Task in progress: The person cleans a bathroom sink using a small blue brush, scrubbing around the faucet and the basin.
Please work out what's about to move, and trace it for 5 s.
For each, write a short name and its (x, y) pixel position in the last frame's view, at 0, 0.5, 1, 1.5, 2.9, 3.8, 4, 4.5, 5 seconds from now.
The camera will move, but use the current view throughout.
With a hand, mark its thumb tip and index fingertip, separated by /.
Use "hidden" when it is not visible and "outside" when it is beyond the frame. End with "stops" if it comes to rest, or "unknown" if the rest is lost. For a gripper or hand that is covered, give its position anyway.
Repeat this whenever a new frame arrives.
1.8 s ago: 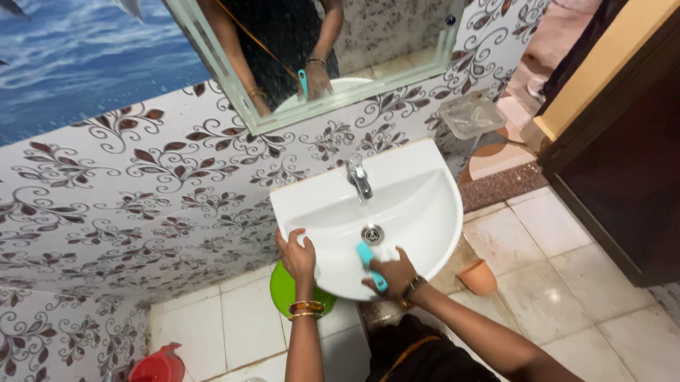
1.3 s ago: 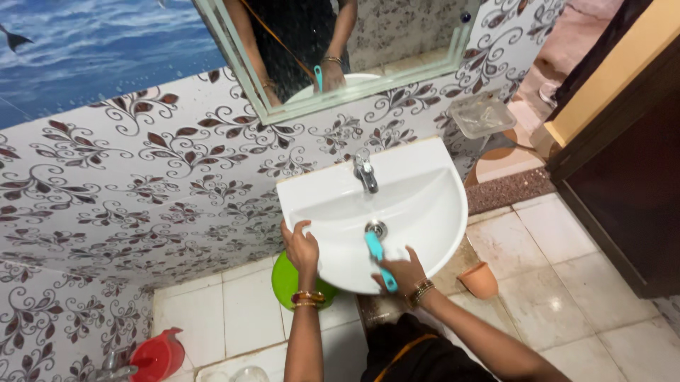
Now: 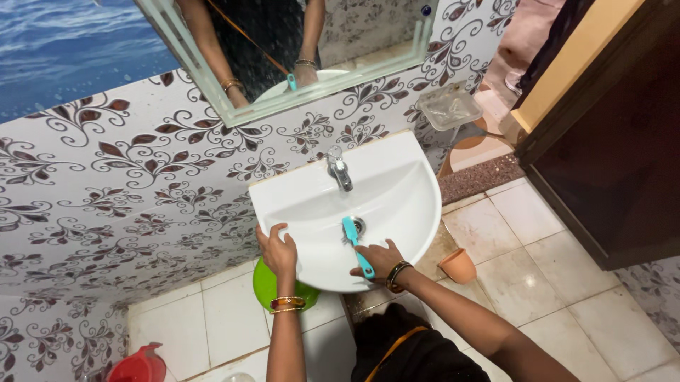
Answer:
small blue scrub brush: (357, 247) (364, 245) (361, 241) (361, 241) (369, 278) (400, 242) (354, 283) (373, 265) (396, 239)
right hand: (351, 274)/(359, 251) (353, 269)/(363, 249) (356, 251)/(361, 244) (357, 259)/(359, 248) (372, 288)/(368, 278) (395, 258)/(398, 245) (360, 297)/(357, 283) (371, 282)/(372, 263) (391, 259)/(395, 239)

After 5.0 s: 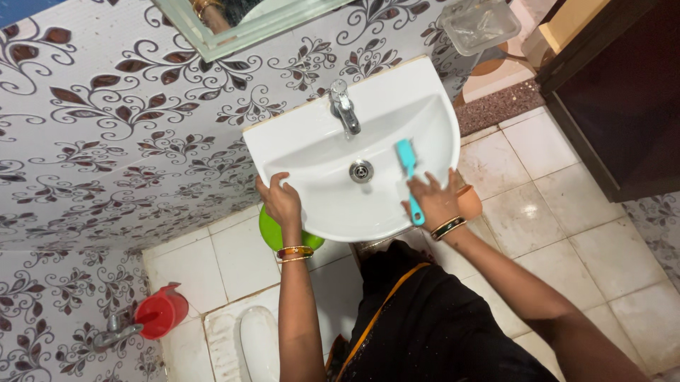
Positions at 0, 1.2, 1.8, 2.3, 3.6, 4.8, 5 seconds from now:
small blue scrub brush: (411, 181) (420, 153) (424, 155) (414, 177) (394, 150) (329, 169) (387, 143)
right hand: (405, 202)/(410, 182) (419, 175)/(421, 160) (425, 160)/(429, 149) (410, 168)/(412, 163) (391, 154)/(395, 149) (340, 185)/(339, 179) (389, 153)/(391, 148)

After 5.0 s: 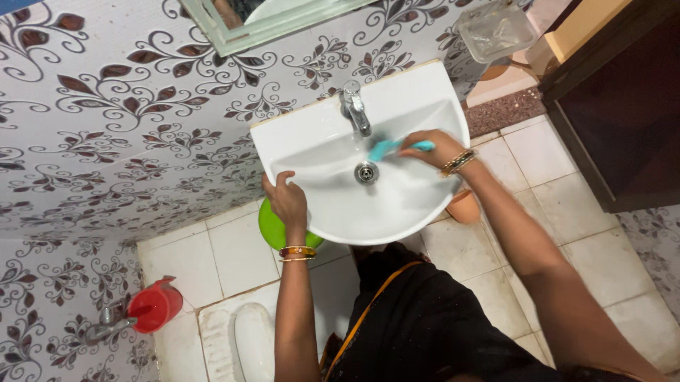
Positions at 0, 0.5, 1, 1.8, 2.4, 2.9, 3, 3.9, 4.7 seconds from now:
small blue scrub brush: (399, 146) (375, 168) (390, 191) (362, 191) (351, 187) (334, 196) (334, 197) (397, 229) (410, 201)
left hand: (290, 185)/(291, 174) (293, 187)/(286, 175) (296, 183)/(289, 175) (297, 183)/(290, 176) (298, 183)/(292, 176) (294, 172)/(286, 172) (292, 171)/(286, 172) (285, 169)/(279, 170) (286, 172)/(283, 174)
right hand: (402, 157)/(403, 152) (380, 168)/(385, 170) (392, 213)/(399, 197) (358, 209)/(363, 200) (353, 201)/(355, 192) (345, 209)/(341, 199) (344, 206)/(339, 197) (413, 235)/(403, 227) (413, 205)/(416, 204)

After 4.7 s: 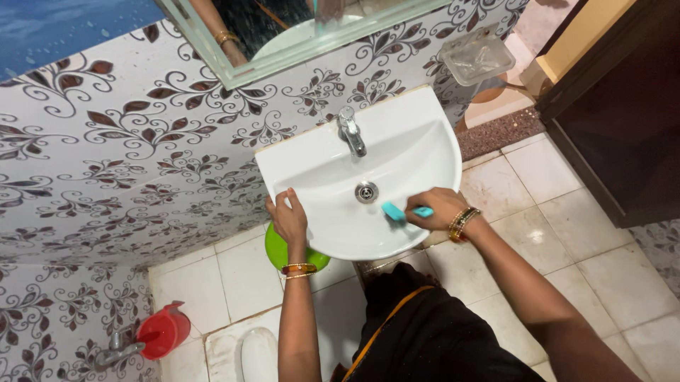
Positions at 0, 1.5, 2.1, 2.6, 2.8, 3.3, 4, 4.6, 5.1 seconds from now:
small blue scrub brush: (407, 213) (426, 184) (432, 220) (426, 184) (429, 209) (377, 245) (382, 236) (370, 242) (380, 237)
right hand: (410, 217)/(413, 217) (431, 213)/(428, 196) (441, 245)/(440, 238) (431, 210)/(429, 198) (436, 233)/(433, 222) (393, 259)/(387, 248) (393, 247)/(386, 237) (385, 265)/(378, 250) (398, 243)/(391, 235)

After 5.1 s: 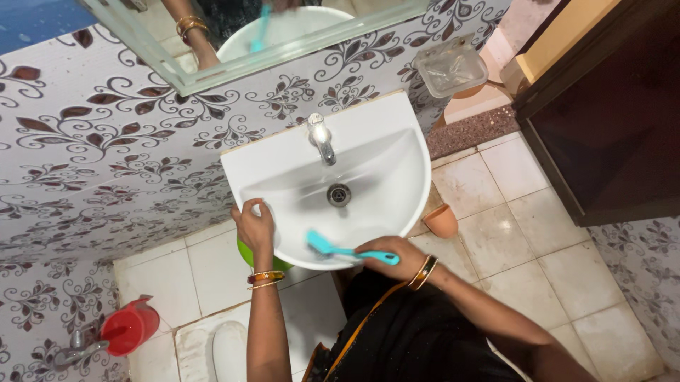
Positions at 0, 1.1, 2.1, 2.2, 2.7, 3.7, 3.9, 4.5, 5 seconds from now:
small blue scrub brush: (350, 251) (373, 253) (313, 229) (324, 238) (329, 230) (343, 241) (340, 232) (346, 236) (348, 237)
left hand: (262, 204)/(259, 201) (264, 209)/(252, 202) (279, 218)/(279, 196) (321, 254)/(325, 226) (351, 234)/(334, 214) (358, 249)/(353, 241) (362, 237)/(350, 232) (365, 233)/(361, 237) (371, 235)/(357, 227)
right hand: (367, 259)/(360, 249) (382, 260)/(379, 251) (313, 245)/(321, 231) (325, 260)/(332, 237) (390, 213)/(394, 201) (391, 209)/(391, 211) stops

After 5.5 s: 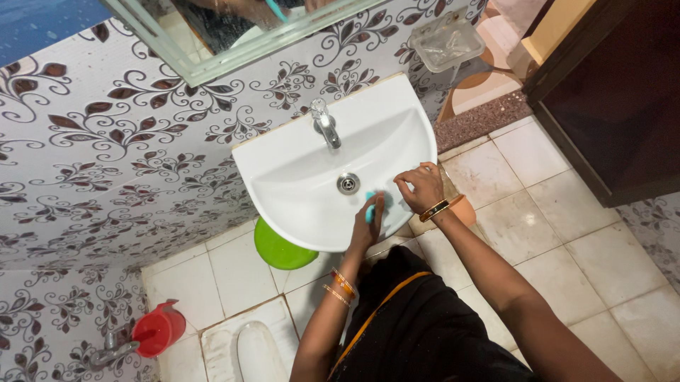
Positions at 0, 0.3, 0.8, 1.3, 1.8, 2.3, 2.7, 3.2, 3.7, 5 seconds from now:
small blue scrub brush: (370, 206) (378, 199) (378, 180) (372, 191) (389, 202) (382, 191) (374, 175) (378, 196) (385, 222) (337, 222)
left hand: (381, 198)/(382, 194) (382, 188)/(389, 190) (393, 176)/(388, 170) (389, 190)/(380, 182) (401, 211)/(404, 196) (399, 207)/(397, 185) (394, 183)/(390, 158) (385, 208)/(387, 204) (392, 242)/(395, 228) (360, 243)/(356, 227)
right hand: (398, 180)/(399, 183) (400, 179)/(398, 180) (413, 178)/(404, 174) (412, 179)/(404, 177) (389, 226)/(385, 206) (368, 198)/(383, 202) (365, 185)/(373, 190) (364, 206)/(372, 208) (378, 233)/(384, 241) (363, 206)/(358, 227)

